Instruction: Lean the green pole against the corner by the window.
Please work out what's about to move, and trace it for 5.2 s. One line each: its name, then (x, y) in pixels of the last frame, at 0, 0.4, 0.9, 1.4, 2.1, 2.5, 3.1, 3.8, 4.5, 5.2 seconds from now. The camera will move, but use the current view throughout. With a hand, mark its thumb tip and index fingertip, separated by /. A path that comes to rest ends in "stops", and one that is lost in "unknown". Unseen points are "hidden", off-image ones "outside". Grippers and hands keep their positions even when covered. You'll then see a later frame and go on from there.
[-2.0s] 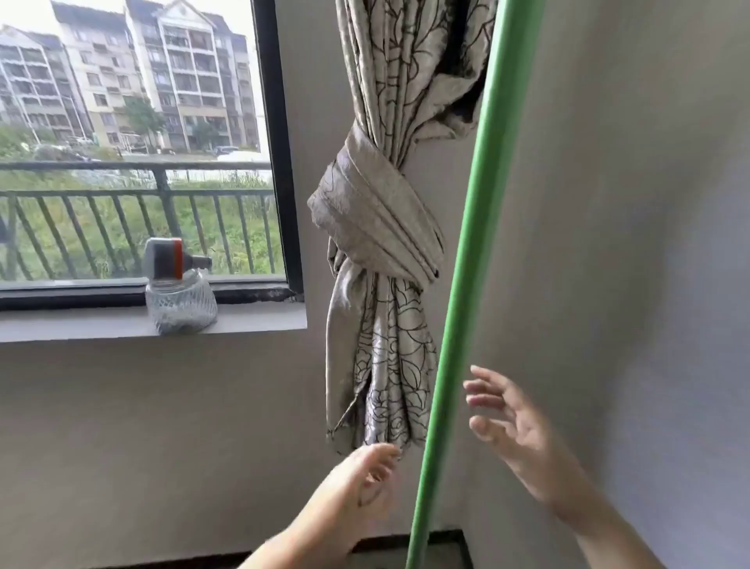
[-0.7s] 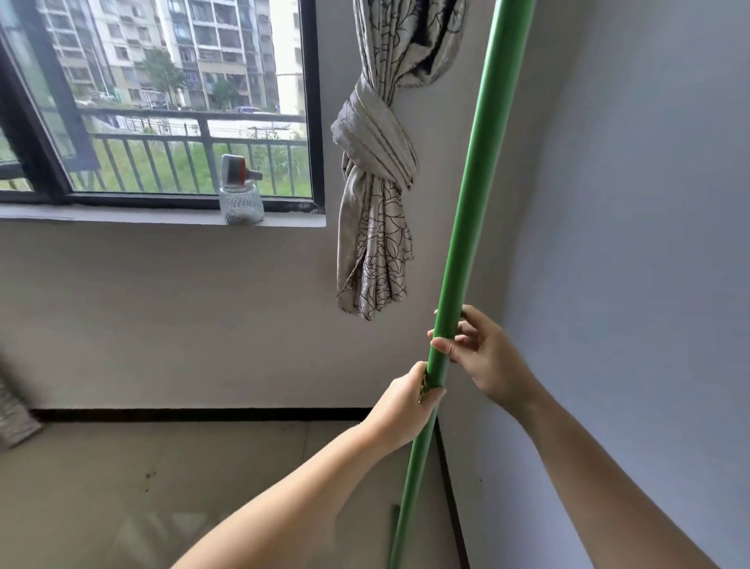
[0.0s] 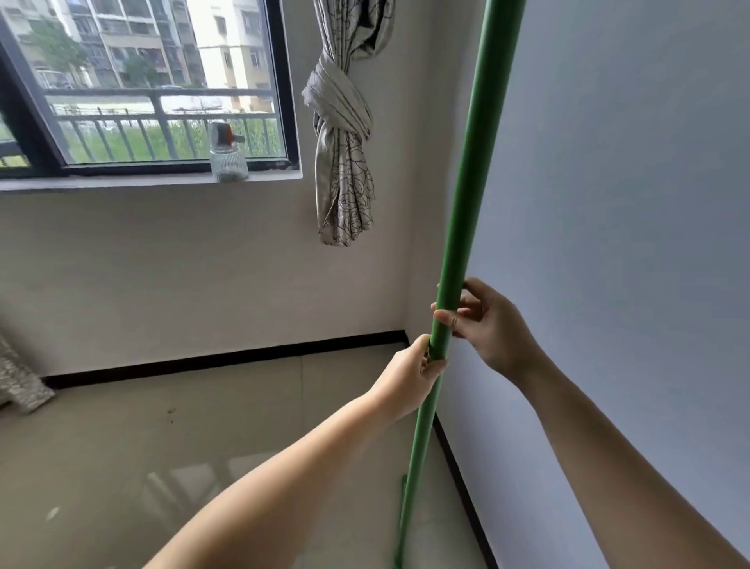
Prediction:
green pole with T-shaped base: (444, 317) outside hidden hidden hidden hidden hidden hidden hidden hidden
left hand: (446, 358)/(441, 354) outside unknown
right hand: (435, 315)/(437, 298) outside/(593, 568) unknown

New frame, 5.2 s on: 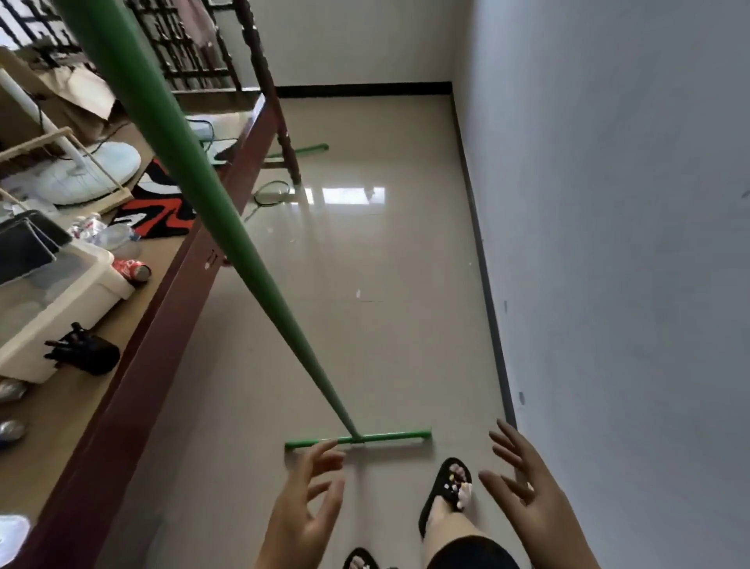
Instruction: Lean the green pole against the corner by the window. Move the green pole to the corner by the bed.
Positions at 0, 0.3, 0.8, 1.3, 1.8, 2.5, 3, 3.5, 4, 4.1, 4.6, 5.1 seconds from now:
green pole with T-shaped base: (307, 149) (307, 149) (307, 149) (307, 149) (307, 149) (307, 149) (307, 149) (307, 149) (307, 149) (307, 149) outside outside
left hand: (347, 485)/(349, 451) (423, 366)/(420, 334) (457, 233)/(454, 209) (428, 90)/(423, 73) (424, 34)/(419, 21) outside outside outside outside outside outside outside
right hand: (474, 475)/(493, 424) (554, 369)/(565, 333) (584, 232)/(589, 218) (517, 82)/(529, 77) (506, 10)/(511, 11) outside outside outside outside outside outside outside

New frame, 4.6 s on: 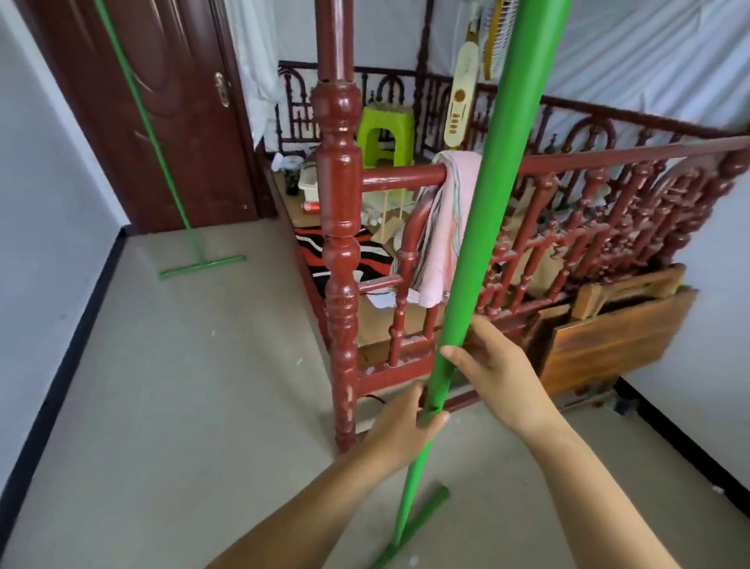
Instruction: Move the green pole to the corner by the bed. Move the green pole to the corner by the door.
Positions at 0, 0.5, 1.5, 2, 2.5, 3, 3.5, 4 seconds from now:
green pole with T-shaped base: (456, 328) (229, 406) hidden hidden hidden hidden hidden hidden
left hand: (451, 409)/(442, 393) (233, 529)/(228, 509) unknown
right hand: (441, 349)/(439, 331) (142, 518)/(139, 485) unknown

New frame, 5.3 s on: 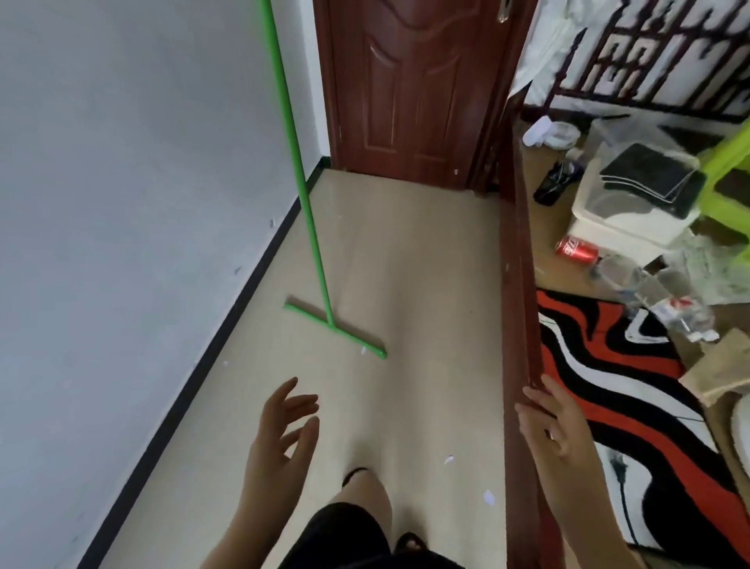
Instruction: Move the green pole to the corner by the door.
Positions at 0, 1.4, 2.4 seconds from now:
green pole with T-shaped base: (288, 123) (240, 49) (172, 52)
left hand: (318, 422)/(305, 383) (251, 46)/(245, 47) (201, 36)/(191, 41)
right hand: (521, 415)/(536, 373) (265, 101)/(261, 105) (220, 93)/(213, 97)

